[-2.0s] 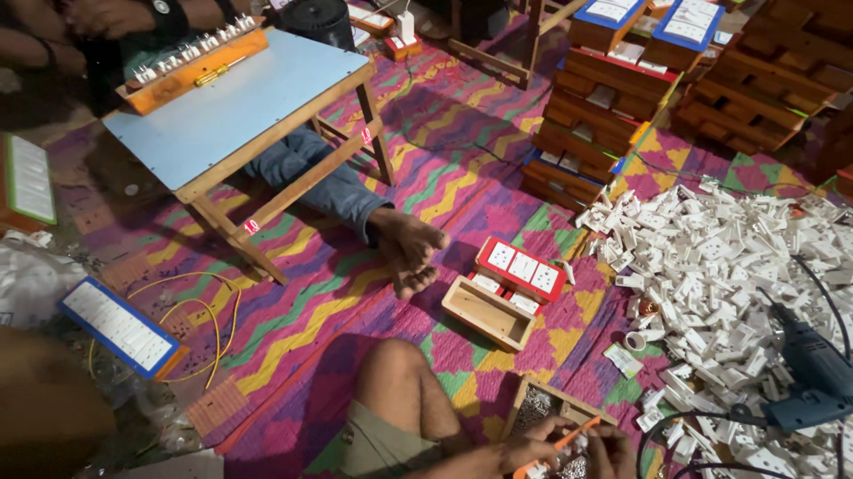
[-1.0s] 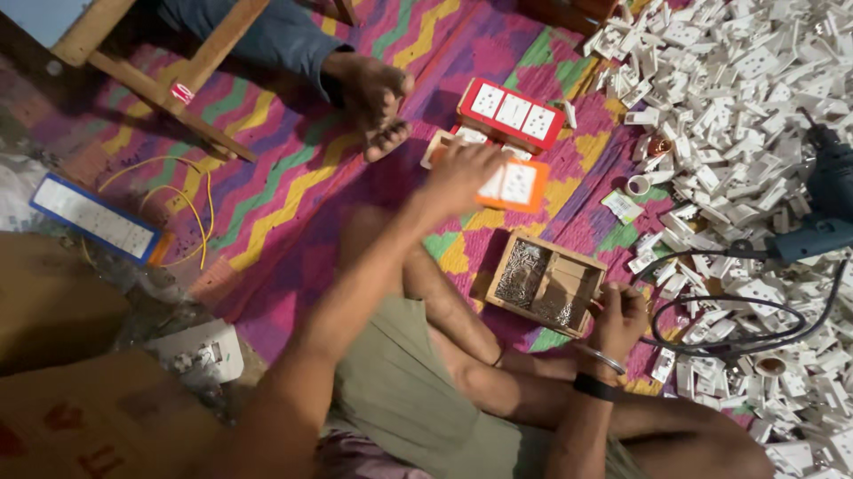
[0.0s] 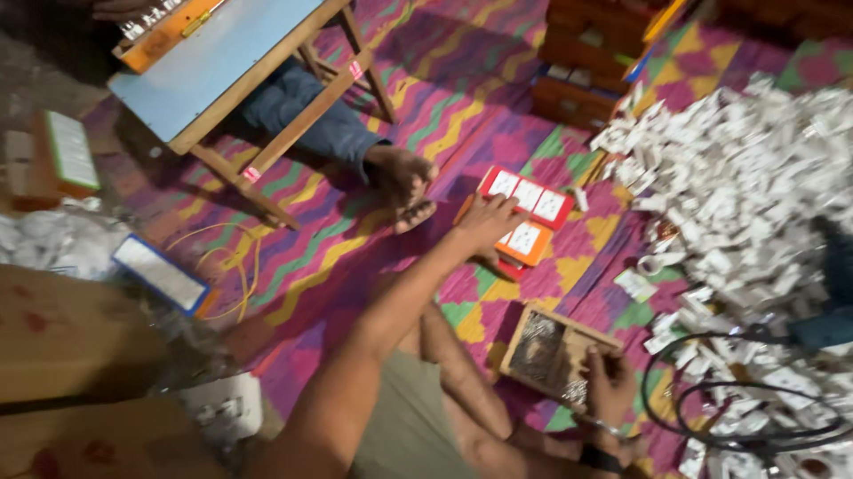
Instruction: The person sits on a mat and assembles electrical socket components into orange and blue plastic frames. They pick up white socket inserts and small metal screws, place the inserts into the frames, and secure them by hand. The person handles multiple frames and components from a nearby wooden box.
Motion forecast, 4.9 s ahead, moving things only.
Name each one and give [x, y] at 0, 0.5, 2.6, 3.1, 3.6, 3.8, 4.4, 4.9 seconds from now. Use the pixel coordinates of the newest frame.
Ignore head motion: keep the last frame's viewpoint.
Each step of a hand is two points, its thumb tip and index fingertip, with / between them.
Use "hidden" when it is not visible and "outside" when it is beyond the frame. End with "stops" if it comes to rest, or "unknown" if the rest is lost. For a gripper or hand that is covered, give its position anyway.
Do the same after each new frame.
blue plastic frame with three openings: hidden hidden outside outside outside outside [535, 390] [552, 376]
wooden base box with orange sides: hidden hidden outside outside outside outside [505, 391] [523, 373]

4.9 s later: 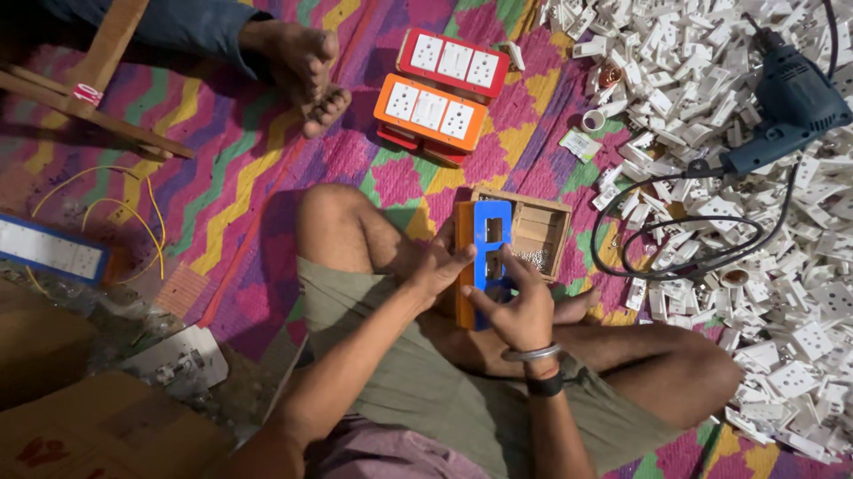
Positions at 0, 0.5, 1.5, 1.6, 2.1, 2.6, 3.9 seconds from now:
blue plastic frame with three openings: [492, 261] [492, 253] [560, 244] [562, 243] [527, 258] [505, 223] [537, 244]
wooden base box with orange sides: [464, 265] [467, 251] [483, 86] [485, 87] [475, 111] stops
left hand: [473, 248]/[474, 217] [464, 228]/[486, 230] [483, 49]/[462, 58] [478, 53]/[457, 60] [498, 212]/[523, 213] [469, 195]/[496, 191] [505, 230]/[527, 221]
right hand: [465, 291]/[504, 249] [464, 279]/[509, 241] [542, 266]/[563, 239] [540, 266]/[563, 239] [540, 284]/[540, 245] [626, 191]/[630, 178] [517, 256]/[529, 261]

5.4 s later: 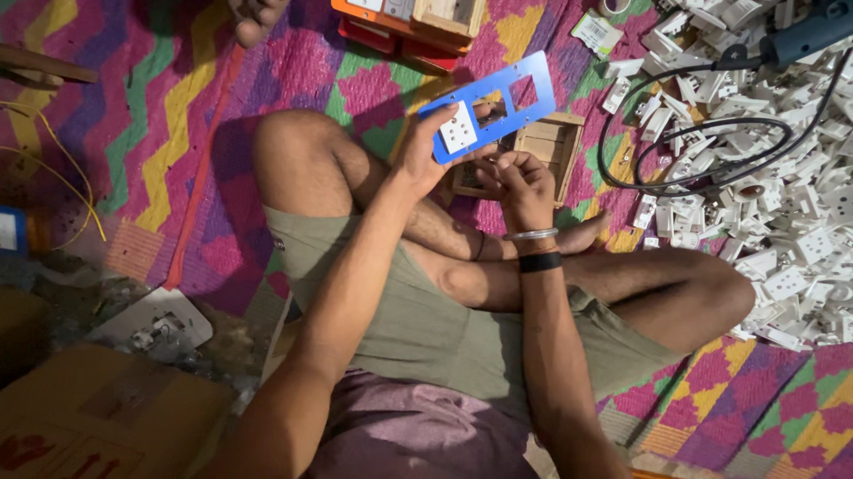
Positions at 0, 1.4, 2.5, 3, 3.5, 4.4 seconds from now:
blue plastic frame with three openings: [488, 108] [500, 111] [505, 116] [504, 112] [480, 95] [518, 130]
white socket insert: [457, 129] [468, 130] [476, 132] [476, 130] [455, 116] [483, 136]
left hand: [452, 107]/[473, 96] [464, 111]/[485, 109] [475, 117]/[490, 114] [467, 109]/[484, 104] [448, 97]/[465, 90] [475, 114]/[492, 110]
right hand: [505, 160]/[501, 161] [482, 155]/[477, 146] [484, 152]/[485, 153] [491, 146]/[503, 154] [478, 163]/[482, 156] [514, 146]/[514, 141]

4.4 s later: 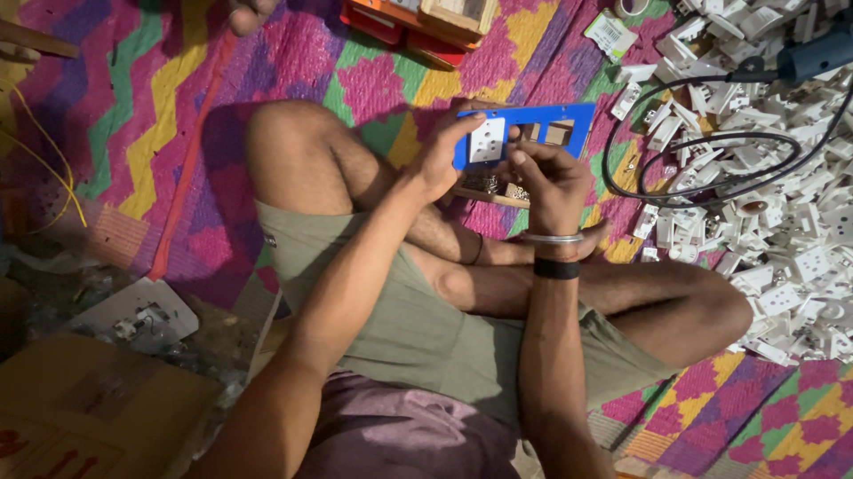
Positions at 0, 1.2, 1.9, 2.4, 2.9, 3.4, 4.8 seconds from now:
blue plastic frame with three openings: [524, 136] [575, 150] [543, 108] [525, 94] [537, 107] [537, 106] [529, 98]
white socket insert: [486, 140] [534, 158] [503, 130] [491, 117] [502, 127] [503, 128] [496, 121]
left hand: [479, 116]/[497, 113] [522, 196]/[528, 132] [488, 142]/[492, 119] [483, 129]/[482, 105] [491, 142]/[487, 110] [493, 143]/[489, 112] [488, 136]/[485, 113]
right hand: [519, 153]/[519, 147] [614, 145]/[607, 150] [588, 156]/[588, 160] [522, 182]/[528, 184] [528, 157]/[528, 156] [517, 145]/[515, 149] [508, 141]/[514, 134]

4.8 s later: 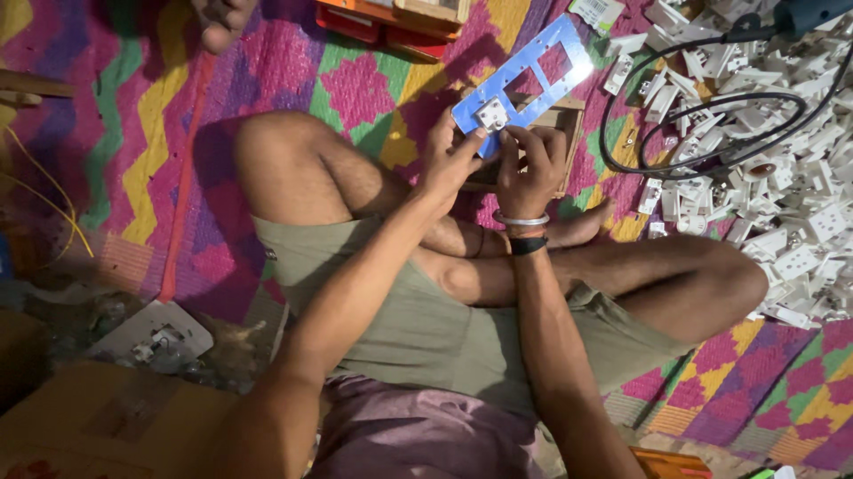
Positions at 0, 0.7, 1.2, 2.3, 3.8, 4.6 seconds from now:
blue plastic frame with three openings: [524, 87] [527, 90] [522, 81] [523, 95] [551, 117] [548, 116]
left hand: [485, 131]/[480, 107] [484, 136]/[478, 115] [480, 126]/[476, 107] [486, 132]/[482, 105] [497, 159]/[505, 118] [498, 158]/[506, 119]
right hand: [506, 134]/[511, 127] [496, 134]/[514, 131] [496, 156]/[517, 134] [521, 165]/[527, 164] [529, 121]/[537, 132] [520, 136]/[530, 136]

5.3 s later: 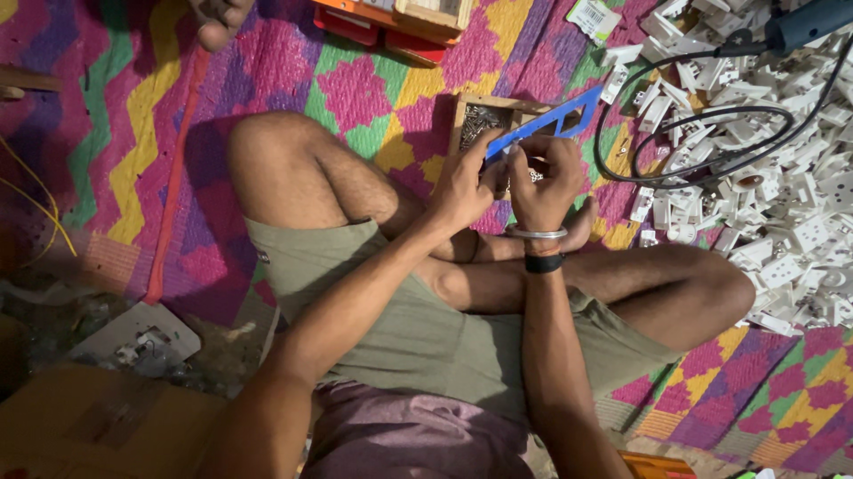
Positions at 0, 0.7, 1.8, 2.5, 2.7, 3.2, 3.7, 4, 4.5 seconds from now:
blue plastic frame with three openings: [542, 125] [543, 123] [573, 144] [524, 101] stops
white socket insert: hidden hidden [544, 156] [496, 119] stops
left hand: [496, 166]/[499, 129] [492, 165]/[497, 127] [523, 173]/[550, 158] [489, 132]/[482, 93] [488, 129]/[480, 92] [487, 129]/[483, 98] stops
right hand: [515, 147]/[525, 148] [517, 140]/[525, 145] [560, 161]/[541, 144] [521, 164]/[522, 159] [516, 167]/[520, 160] [521, 161]/[531, 162] [522, 165]/[524, 164] [522, 164]/[524, 165] [530, 162]/[529, 163]

